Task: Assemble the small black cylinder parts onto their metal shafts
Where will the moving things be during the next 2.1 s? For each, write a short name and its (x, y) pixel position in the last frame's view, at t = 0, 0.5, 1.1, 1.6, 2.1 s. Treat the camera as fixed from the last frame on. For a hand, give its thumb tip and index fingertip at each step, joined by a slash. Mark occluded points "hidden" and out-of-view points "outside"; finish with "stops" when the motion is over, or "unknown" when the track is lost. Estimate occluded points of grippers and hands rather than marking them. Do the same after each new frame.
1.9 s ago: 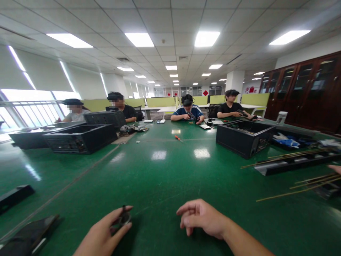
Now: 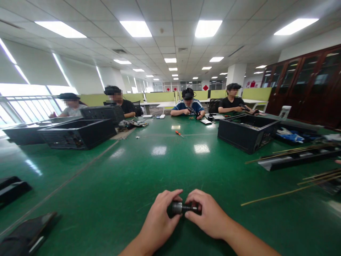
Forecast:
black cylinder part with metal shaft: (179, 208) (179, 209) (177, 207) (176, 204) (173, 200)
left hand: (176, 213)/(184, 193) (177, 213)/(184, 193) (174, 212)/(181, 193) (174, 209)/(179, 191) (171, 205)/(177, 190)
right hand: (189, 216)/(185, 208) (189, 213)/(186, 211) (191, 210)/(188, 209) (192, 208)/(190, 206) (192, 207)/(190, 206)

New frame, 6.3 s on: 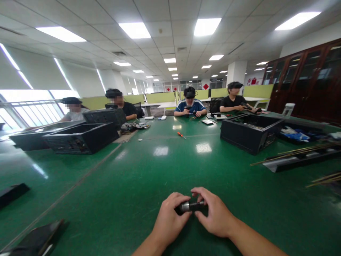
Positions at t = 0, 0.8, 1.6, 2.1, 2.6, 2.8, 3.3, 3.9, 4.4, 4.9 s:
right hand: (200, 214)/(191, 192) (198, 212)/(192, 203) (193, 209)/(191, 208) (193, 207)/(192, 207) (194, 207)/(192, 207) (195, 208)/(193, 208) (196, 207)/(194, 208) (197, 206)/(195, 207) (200, 205)/(198, 205) (202, 205)/(199, 204)

